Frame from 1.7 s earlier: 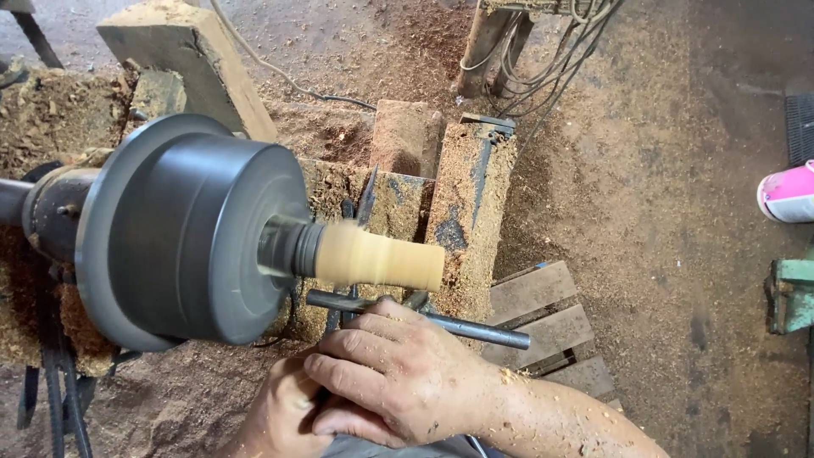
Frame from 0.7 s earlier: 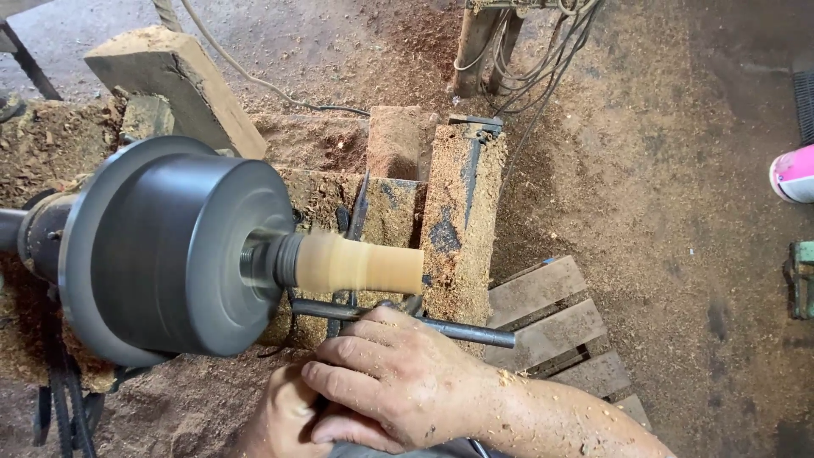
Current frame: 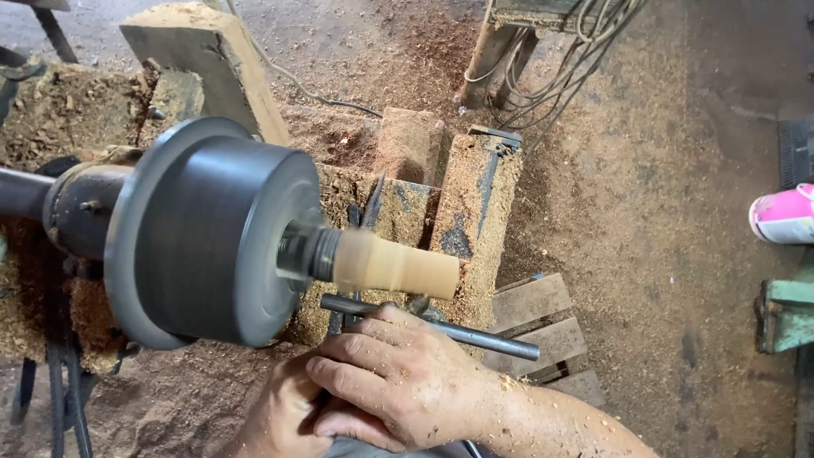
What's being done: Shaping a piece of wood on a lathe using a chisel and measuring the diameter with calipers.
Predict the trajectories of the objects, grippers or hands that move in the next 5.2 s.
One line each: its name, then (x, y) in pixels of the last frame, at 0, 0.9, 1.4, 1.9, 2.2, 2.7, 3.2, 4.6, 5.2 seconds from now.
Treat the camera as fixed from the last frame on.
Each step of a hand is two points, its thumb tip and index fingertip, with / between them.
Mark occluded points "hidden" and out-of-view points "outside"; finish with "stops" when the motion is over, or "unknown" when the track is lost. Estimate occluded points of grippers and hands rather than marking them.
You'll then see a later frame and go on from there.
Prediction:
wood-handled chisel: (417, 305) (405, 302) (406, 301) (420, 304) (429, 307) (440, 310) (427, 308) stops
left hand: (319, 396)/(326, 385) (312, 392)/(321, 384) (313, 389)/(321, 383) (317, 386)/(327, 382) (319, 386)/(329, 383) (321, 384)/(330, 383) (316, 383)/(326, 384) (319, 386)/(330, 389) (317, 377)/(327, 384)
right hand: (314, 434)/(304, 369) (278, 430)/(268, 372) (277, 429)/(267, 371) (297, 425)/(286, 366) (317, 422)/(305, 366) (351, 425)/(333, 370) (320, 425)/(305, 368) (325, 419)/(307, 370) (355, 422)/(340, 373)

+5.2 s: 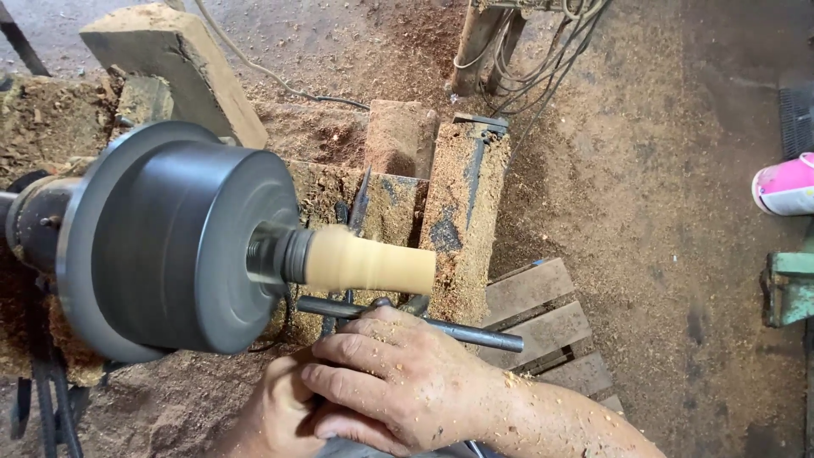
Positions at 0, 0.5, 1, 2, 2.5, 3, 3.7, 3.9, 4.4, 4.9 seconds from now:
wood-handled chisel: (416, 305) (391, 299) (353, 426) (419, 381) (413, 374) (408, 372) (398, 372) stops
left hand: (313, 377)/(324, 383) (312, 381)/(324, 387) outside/(359, 402) (397, 359)/(387, 375) (393, 344)/(377, 372) (389, 341)/(367, 373) (375, 343)/(359, 367) stops
right hand: (315, 432)/(304, 380) (265, 449)/(250, 392) outside/(365, 430) (422, 422)/(408, 384) (415, 414)/(402, 374) (409, 413)/(404, 367) (400, 411)/(395, 383) (397, 412)/(392, 377) (390, 407)/(387, 386) (395, 406)/(388, 380)

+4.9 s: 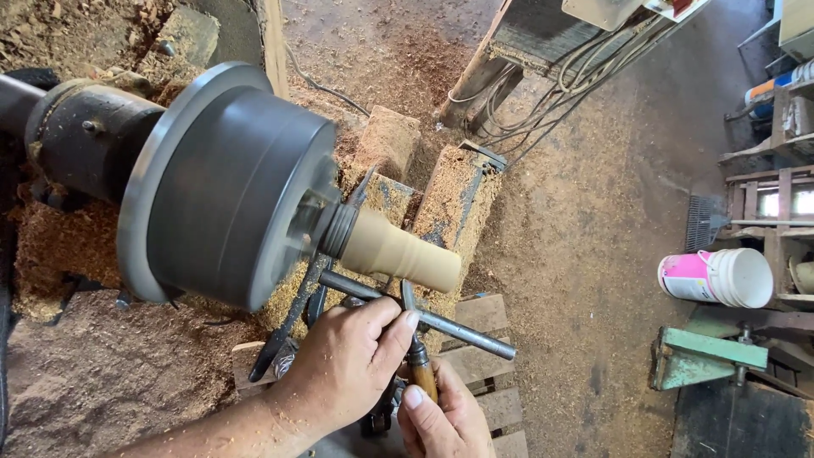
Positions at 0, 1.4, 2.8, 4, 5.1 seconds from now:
wood-handled chisel: (416, 352) (427, 355) (444, 409) (403, 364) (405, 363)
left hand: (412, 319)/(389, 342) (421, 320)/(393, 347) (440, 394)/(404, 416) (396, 333)/(381, 369) (401, 327)/(383, 370)
right hand: (407, 388)/(395, 364) (422, 391)/(403, 368) (436, 442)/(425, 411) (396, 396)/(396, 409) (396, 397)/(392, 402)

